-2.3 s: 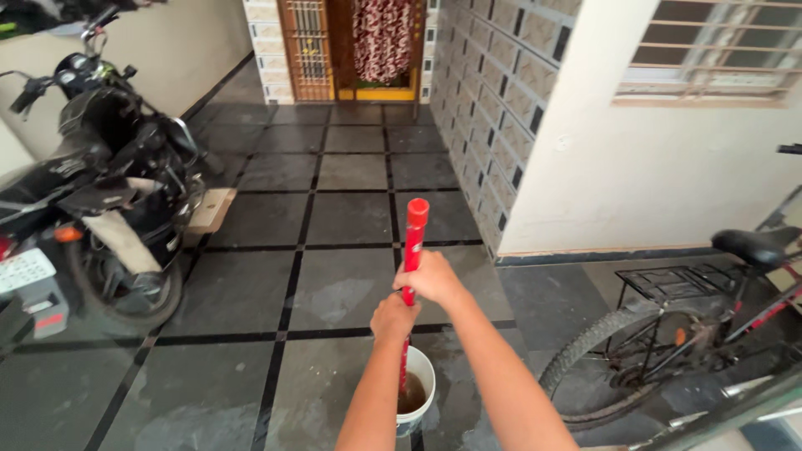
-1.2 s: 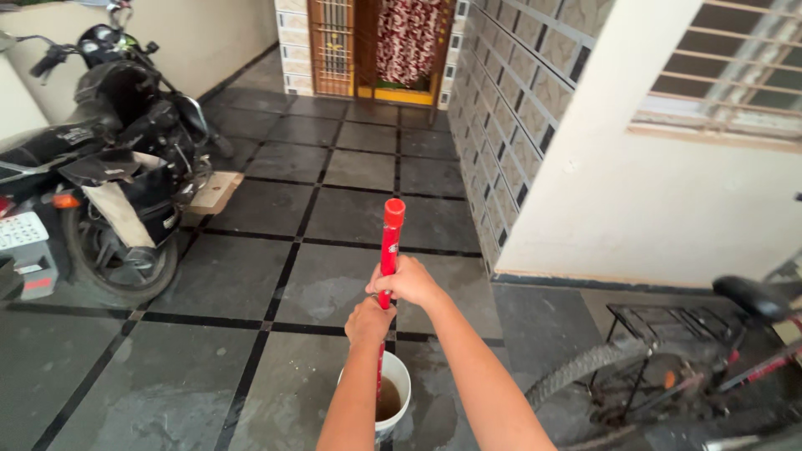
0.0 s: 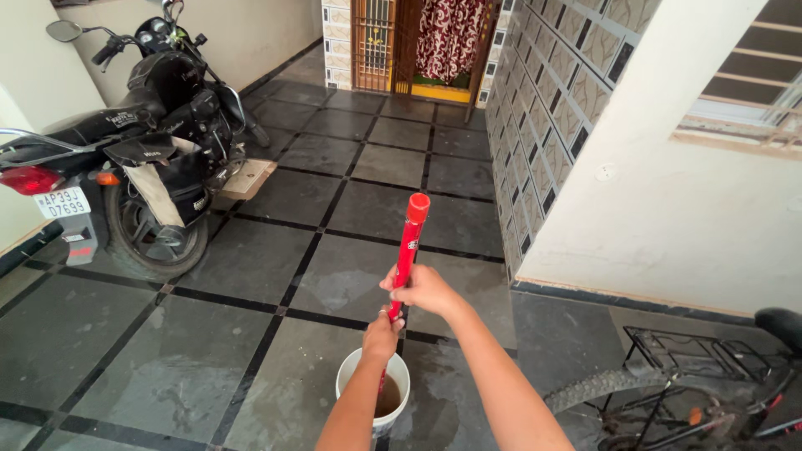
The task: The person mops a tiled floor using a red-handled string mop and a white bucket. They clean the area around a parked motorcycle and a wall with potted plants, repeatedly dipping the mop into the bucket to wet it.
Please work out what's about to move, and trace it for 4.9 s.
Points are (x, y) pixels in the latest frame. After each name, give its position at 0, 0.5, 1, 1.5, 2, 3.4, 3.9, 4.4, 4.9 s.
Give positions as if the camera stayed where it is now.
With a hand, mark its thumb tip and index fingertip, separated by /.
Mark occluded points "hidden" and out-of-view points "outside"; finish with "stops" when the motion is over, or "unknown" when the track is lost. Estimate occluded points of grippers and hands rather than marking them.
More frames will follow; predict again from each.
red-handled string mop: (393, 316) (400, 249) (386, 305) (395, 267) (401, 265) (393, 269) (407, 224) (392, 287) (392, 296)
left hand: (400, 320)/(395, 314) (414, 248)/(399, 227) (399, 307)/(383, 298) (409, 267)/(397, 256) (413, 265)/(399, 253) (404, 268)/(397, 267) (421, 221)/(409, 214) (402, 291)/(389, 285) (401, 303)/(391, 295)
right hand: (394, 293)/(391, 285) (391, 180)/(413, 153) (376, 271)/(388, 249) (393, 183)/(409, 161) (393, 192)/(409, 167) (392, 210)/(406, 195) (419, 135)/(436, 112) (388, 241)/(403, 229) (389, 266)/(400, 248)

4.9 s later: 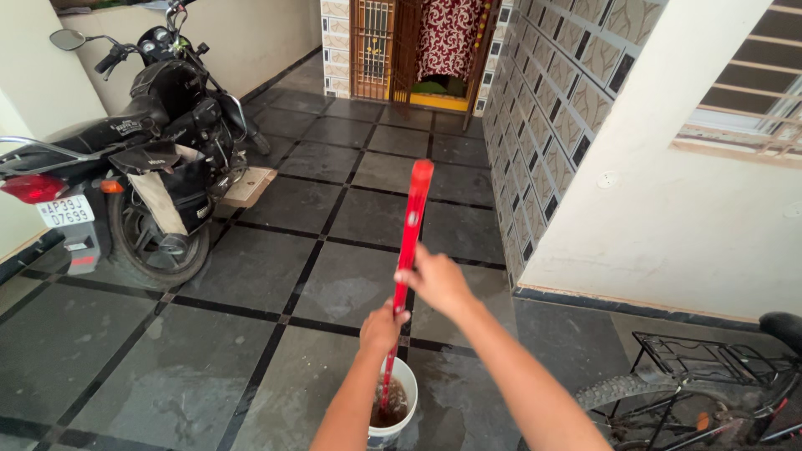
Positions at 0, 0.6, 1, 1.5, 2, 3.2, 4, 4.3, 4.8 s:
red-handled string mop: (399, 304) (412, 273) (396, 305) (391, 235) (374, 253) (368, 253) (364, 267) (349, 254) (269, 225)
left hand: (407, 312)/(397, 304) (423, 275)/(415, 272) (406, 307)/(398, 303) (409, 162)/(402, 162) (383, 85)/(373, 79) (372, 73)/(360, 61) (372, 81)/(367, 77) (346, 53)/(334, 43) (240, 52)/(221, 38)
right hand: (396, 274)/(408, 255) (416, 219)/(424, 199) (404, 275)/(410, 256) (422, 268)/(427, 246) (421, 262)/(425, 245) (414, 260)/(416, 245) (370, 232)/(366, 213) (340, 212)/(363, 190) (267, 193)/(269, 159)

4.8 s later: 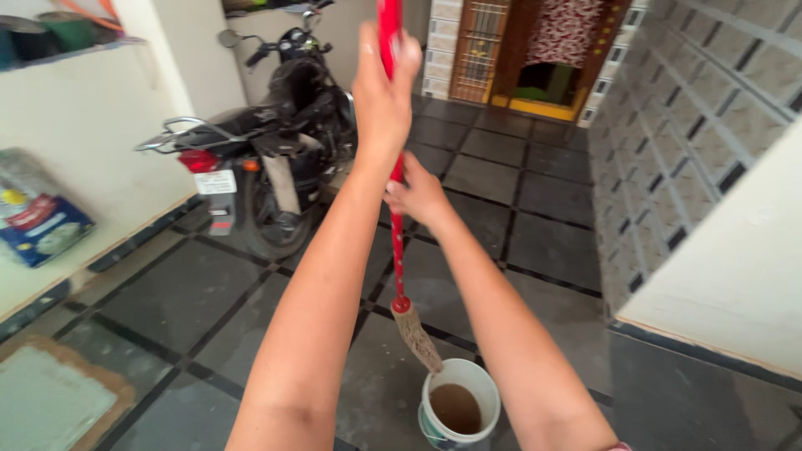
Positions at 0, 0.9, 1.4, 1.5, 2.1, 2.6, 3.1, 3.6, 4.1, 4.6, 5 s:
red-handled string mop: (396, 213) (350, 270) (294, 266) (286, 274) (241, 252) (265, 207) (347, 191) (414, 204) (406, 193) (423, 200) (486, 214)
left hand: (411, 47)/(393, 34) (376, 288)/(366, 284) (309, 276)/(295, 272) (286, 280)/(277, 285) (252, 276)/(239, 286) (277, 226)/(267, 236) (367, 209)/(356, 215) (441, 234)/(442, 225) (421, 222)/(415, 224) (433, 223)/(428, 224) (504, 243)/(495, 246)
right hand: (391, 182)/(395, 150) (327, 160)/(344, 174) (254, 235)/(267, 232) (249, 235)/(261, 232) (236, 154)/(242, 163) (255, 130)/(270, 143) (337, 132)/(346, 144) (380, 150)/(390, 148) (399, 145)/(398, 144) (450, 141)/(441, 139) (493, 145)/(483, 148)

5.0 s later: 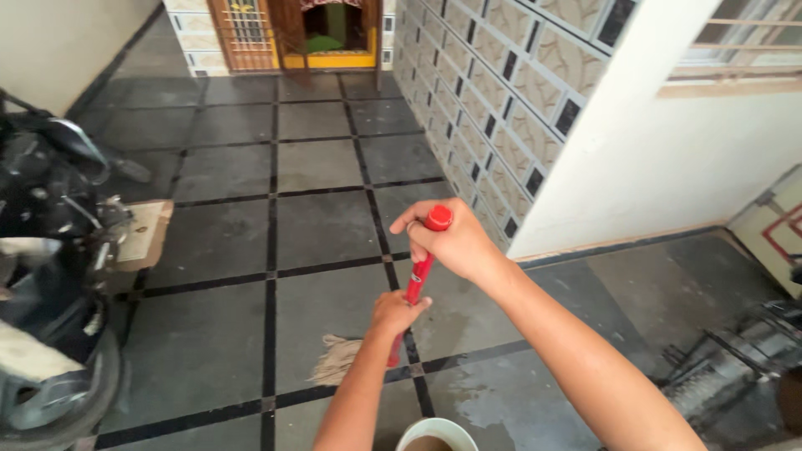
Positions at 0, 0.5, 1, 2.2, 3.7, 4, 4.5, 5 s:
red-handled string mop: (411, 298) (447, 308) (391, 299) (415, 302) (510, 232) (508, 226) (508, 203) (501, 212)
left hand: (430, 302)/(416, 302) (457, 323)/(444, 323) (393, 302)/(381, 300) (424, 309)/(417, 304) (505, 234)/(498, 229) (525, 236)/(519, 233) (505, 224)/(490, 226) (503, 225)/(485, 227)
right hand: (415, 229)/(397, 234) (444, 245)/(432, 246) (422, 231)/(406, 232) (432, 240)/(415, 239) (531, 209)/(521, 208) (527, 203)/(527, 204) (533, 155)/(528, 156) (539, 131)/(532, 138)

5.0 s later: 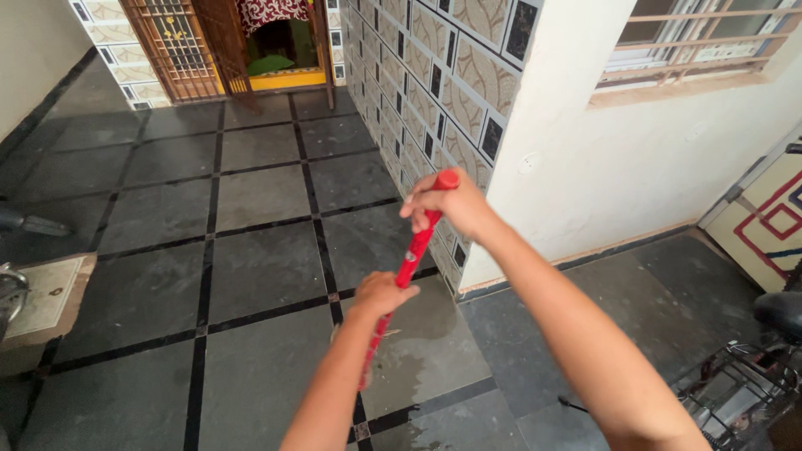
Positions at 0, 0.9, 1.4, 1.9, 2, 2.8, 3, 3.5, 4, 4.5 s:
red-handled string mop: (399, 288) (480, 294) (413, 285) (387, 313) (405, 305) (490, 289) (512, 293) (535, 418) outside outside
left hand: (417, 291)/(400, 291) (494, 302)/(483, 305) (430, 288)/(412, 303) (399, 321)/(375, 335) (421, 310)/(393, 326) (517, 275)/(489, 283) (537, 283)/(512, 286) (559, 405)/(535, 400) outside outside
right hand: (416, 202)/(410, 209) (440, 208)/(467, 238) (418, 162)/(431, 188) (443, 199)/(440, 221) (477, 185)/(472, 205) (564, 174)/(565, 205) (576, 176)/(578, 204) (525, 357)/(546, 352) outside outside

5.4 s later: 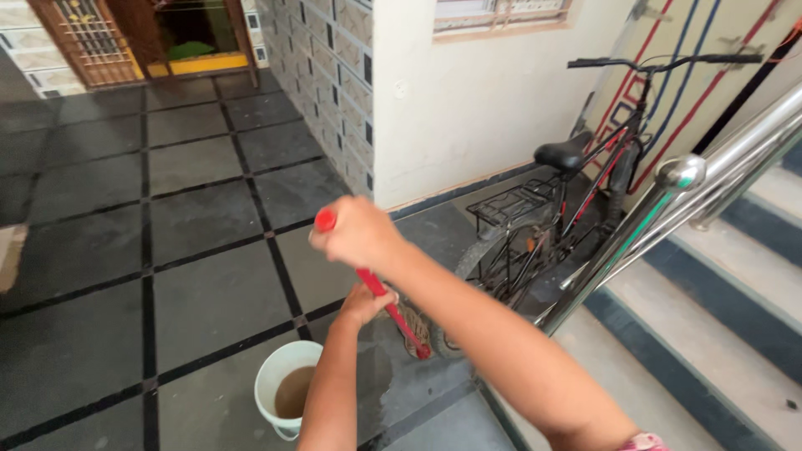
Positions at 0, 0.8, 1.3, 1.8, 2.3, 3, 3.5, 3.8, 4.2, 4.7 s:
red-handled string mop: (381, 293) (371, 306) (406, 360) (352, 369) (308, 380) (254, 414) outside (115, 435) (121, 410) (136, 398)
left hand: (395, 298)/(392, 297) (382, 310)/(372, 308) (427, 357)/(422, 350) (371, 363)/(368, 355) (338, 355)/(329, 347) (307, 392)/(298, 400) (180, 422)/(180, 424) (168, 402)/(169, 401) (169, 386)/(164, 386) (188, 384)/(183, 379)
right hand: (317, 236)/(328, 244) (356, 254)/(363, 264) (351, 312)/(363, 323) (306, 327)/(309, 333) (277, 414)/(278, 405) (179, 354)/(191, 357) (7, 436)/(19, 437) (3, 382)/(51, 379) (7, 341)/(71, 340) (3, 407)/(55, 407)

